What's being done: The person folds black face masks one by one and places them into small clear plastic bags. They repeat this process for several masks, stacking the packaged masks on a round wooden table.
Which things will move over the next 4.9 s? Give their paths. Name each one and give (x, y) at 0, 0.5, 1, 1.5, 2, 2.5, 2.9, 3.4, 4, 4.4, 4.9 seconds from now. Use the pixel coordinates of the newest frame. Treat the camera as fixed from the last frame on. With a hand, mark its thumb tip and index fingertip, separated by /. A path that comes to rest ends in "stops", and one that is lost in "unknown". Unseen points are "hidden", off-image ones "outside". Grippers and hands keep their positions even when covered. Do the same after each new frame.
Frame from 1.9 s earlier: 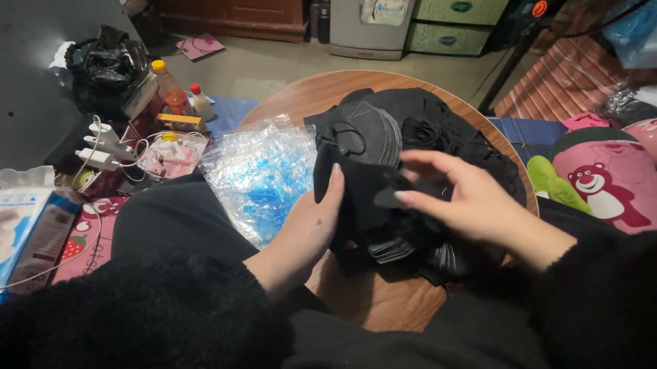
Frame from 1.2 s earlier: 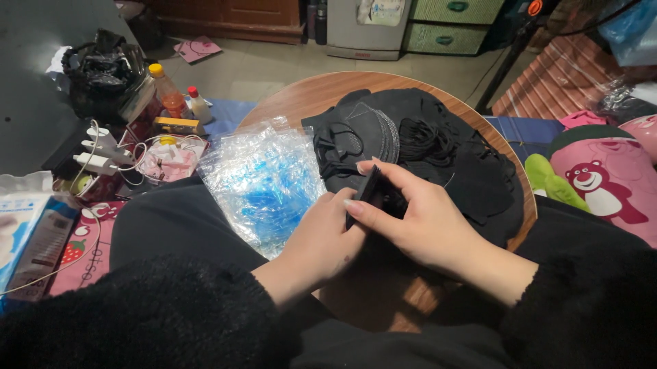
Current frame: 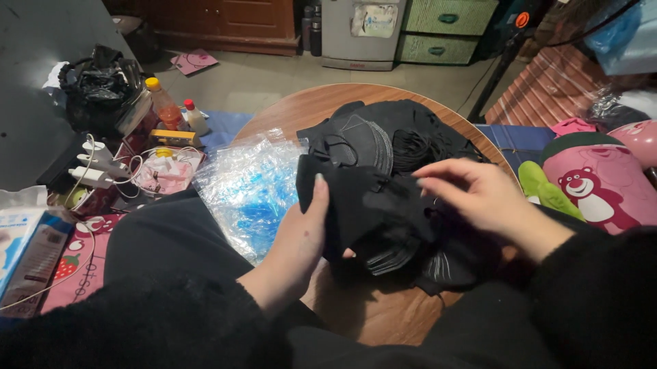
stack of black face masks: (354, 208) (358, 214) (355, 215) (345, 216) (358, 220) (355, 214) (352, 219) (349, 209) (322, 199) stops
black face mask: hidden (477, 218) (433, 177) (381, 210) hidden hidden hidden hidden hidden hidden hidden
left hand: (318, 170)/(340, 202) (353, 177)/(358, 214) (335, 181)/(370, 196) (384, 189)/(377, 209) (383, 197)/(374, 218) (392, 219)/(383, 246) (359, 214)/(373, 237) (341, 166)/(344, 207) (306, 166)/(318, 199) (307, 165)/(318, 196) (303, 163)/(317, 192)
right hand: (425, 187)/(418, 176) (456, 217)/(460, 195) (439, 124)/(445, 127) (375, 178)/(375, 159) (372, 191)/(359, 174) (350, 215)/(330, 185) (353, 219)/(335, 169) (399, 207)/(397, 192) (394, 238)/(404, 191) (398, 238)/(402, 195) (413, 232)/(411, 203)

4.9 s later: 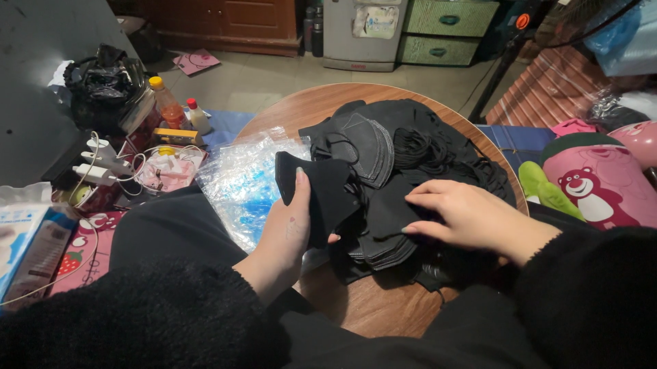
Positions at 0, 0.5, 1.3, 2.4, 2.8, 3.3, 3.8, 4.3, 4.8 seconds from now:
stack of black face masks: (322, 193) (324, 194) (321, 193) (349, 213) (366, 215) (367, 219) (366, 222) (362, 216) (362, 211)
black face mask: (395, 208) (395, 208) (411, 157) (377, 210) hidden hidden hidden hidden hidden
left hand: (305, 161)/(318, 191) (305, 162)/(319, 192) (298, 173)/(331, 194) (390, 185)/(380, 213) (396, 198)/(384, 220) (391, 204)/(378, 225) (388, 206)/(379, 233) (374, 229)/(368, 253) (344, 167)/(346, 210)
right hand: (413, 231)/(411, 202) (411, 235)/(396, 206) (442, 163)/(438, 142) (390, 198)/(387, 170) (385, 205)/(378, 179) (385, 202)/(377, 182) (381, 202)/(374, 173) (360, 224)/(337, 203) (383, 210)/(375, 174)

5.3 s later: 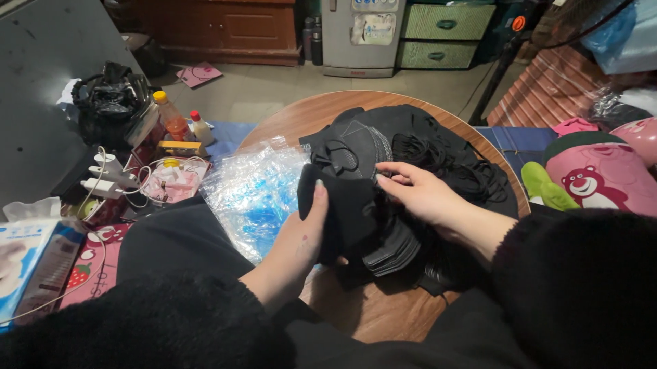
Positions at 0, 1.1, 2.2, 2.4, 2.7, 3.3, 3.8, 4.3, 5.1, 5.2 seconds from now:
stack of black face masks: (347, 210) (351, 214) (360, 224) (355, 222) (349, 221) (350, 218) (352, 219) (350, 216) (352, 212) (345, 204)
black face mask: hidden (444, 98) (390, 186) (389, 180) (388, 144) hidden hidden hidden hidden hidden
left hand: (323, 179)/(331, 216) (326, 184)/(354, 204) (365, 188)/(372, 223) (369, 179)/(370, 219) (339, 173)/(356, 209) (365, 192)/(364, 211) (367, 198)/(362, 216) (363, 202)/(360, 232) (342, 182)/(351, 220) (322, 170)/(335, 206)
right hand: (376, 179)/(377, 167) (493, 103)/(518, 73) (383, 214)/(388, 187) (390, 164)/(398, 165) (417, 121)/(422, 117) (359, 195)/(348, 174) (360, 194)/(348, 175) (351, 193)/(345, 155) (362, 217)/(356, 150) (376, 207)/(372, 149)

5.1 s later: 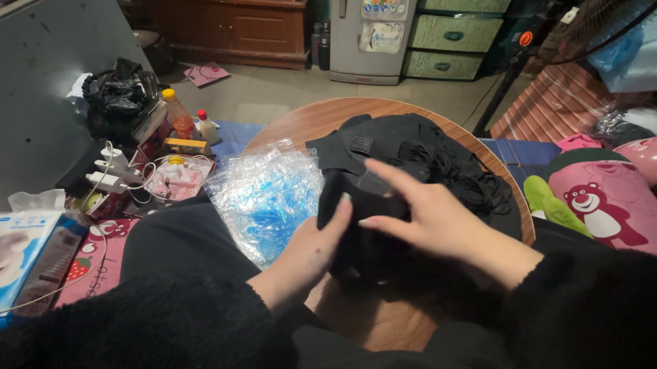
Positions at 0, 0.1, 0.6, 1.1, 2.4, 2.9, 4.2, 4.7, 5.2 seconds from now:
stack of black face masks: (361, 220) (354, 213) (378, 250) (375, 247) (361, 234) (357, 230) (369, 213) stops
black face mask: hidden hidden hidden (391, 193) (414, 156) (368, 216) hidden hidden hidden
left hand: (355, 191)/(359, 228) (335, 178)/(344, 214) (391, 221)/(377, 255) (384, 218)/(370, 251) (374, 191)/(370, 228) (317, 170)/(361, 203) (364, 232)/(362, 239) (360, 244)/(361, 235) (361, 243)/(362, 236)
right hand: (371, 226)/(368, 160) (384, 217)/(383, 158) (385, 191)/(389, 168) (390, 219)/(395, 178) (434, 143)/(434, 145) (369, 202)/(366, 178) (343, 215)/(354, 179) stops

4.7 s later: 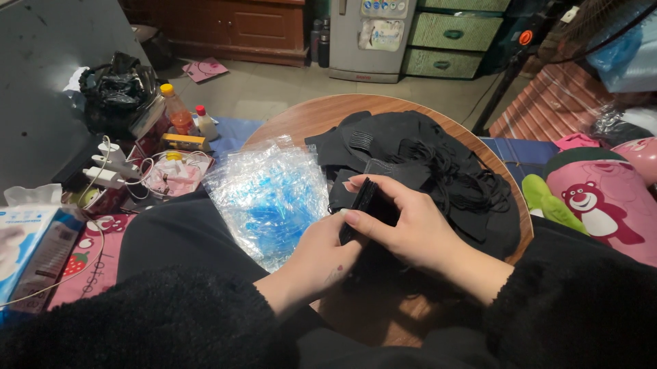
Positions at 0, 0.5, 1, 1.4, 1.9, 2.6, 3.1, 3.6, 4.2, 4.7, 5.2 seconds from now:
stack of black face masks: (371, 212) (372, 213) (372, 214) (371, 213) (371, 214) (377, 239) (377, 238) (353, 230) (357, 224) (361, 222) (359, 216)
black face mask: hidden hidden hidden hidden hidden hidden (398, 190) (397, 169) (370, 211) hidden hidden
left hand: (360, 241)/(361, 232) (360, 241)/(362, 233) (360, 239)/(364, 232) (359, 241)/(362, 233) (355, 242)/(361, 233) (389, 237)/(380, 259) (383, 224)/(374, 245) (373, 195)/(372, 226) (376, 196)/(373, 220) (380, 203)/(373, 224) (374, 235)/(376, 234)
right hand: (346, 215)/(351, 178) (347, 216)/(351, 179) (346, 218)/(350, 182) (345, 219)/(349, 182) (345, 220)/(350, 184) (390, 189)/(391, 177) (397, 193)/(407, 186) (416, 151)/(425, 134) (381, 189)/(372, 178) (372, 195)/(369, 186) (341, 217)/(328, 192)

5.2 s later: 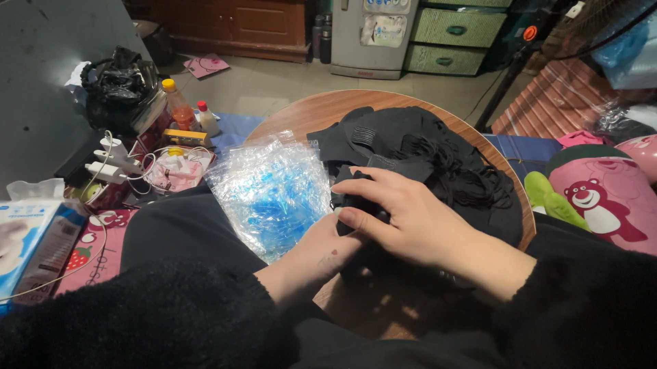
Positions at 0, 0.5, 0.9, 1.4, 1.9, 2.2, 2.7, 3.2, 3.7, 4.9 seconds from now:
stack of black face masks: (361, 209) (356, 211) (363, 211) (366, 217) (399, 187) (395, 195) (396, 197) (384, 209) (398, 191) (382, 234)
clear plastic bag: hidden hidden hidden hidden (275, 195) (279, 194) (277, 193) (297, 149) (336, 185) (381, 177)
left hand: (376, 228)/(378, 228) (368, 221)/(371, 234) (368, 183)/(370, 213) (376, 196)/(372, 222) (322, 189)/(318, 199) (249, 187)/(226, 180) (238, 188)/(212, 189) (243, 163)/(244, 169) (336, 183)/(332, 185) (361, 198)/(373, 200)
right hand: (343, 209)/(330, 185) (341, 219)/(332, 156) (378, 222)/(376, 174) (387, 225)/(378, 164) (416, 153)/(415, 179) (412, 159)/(411, 180) (411, 169)/(407, 186) (392, 165)/(380, 189) (426, 150)/(394, 166) (385, 219)/(370, 203)

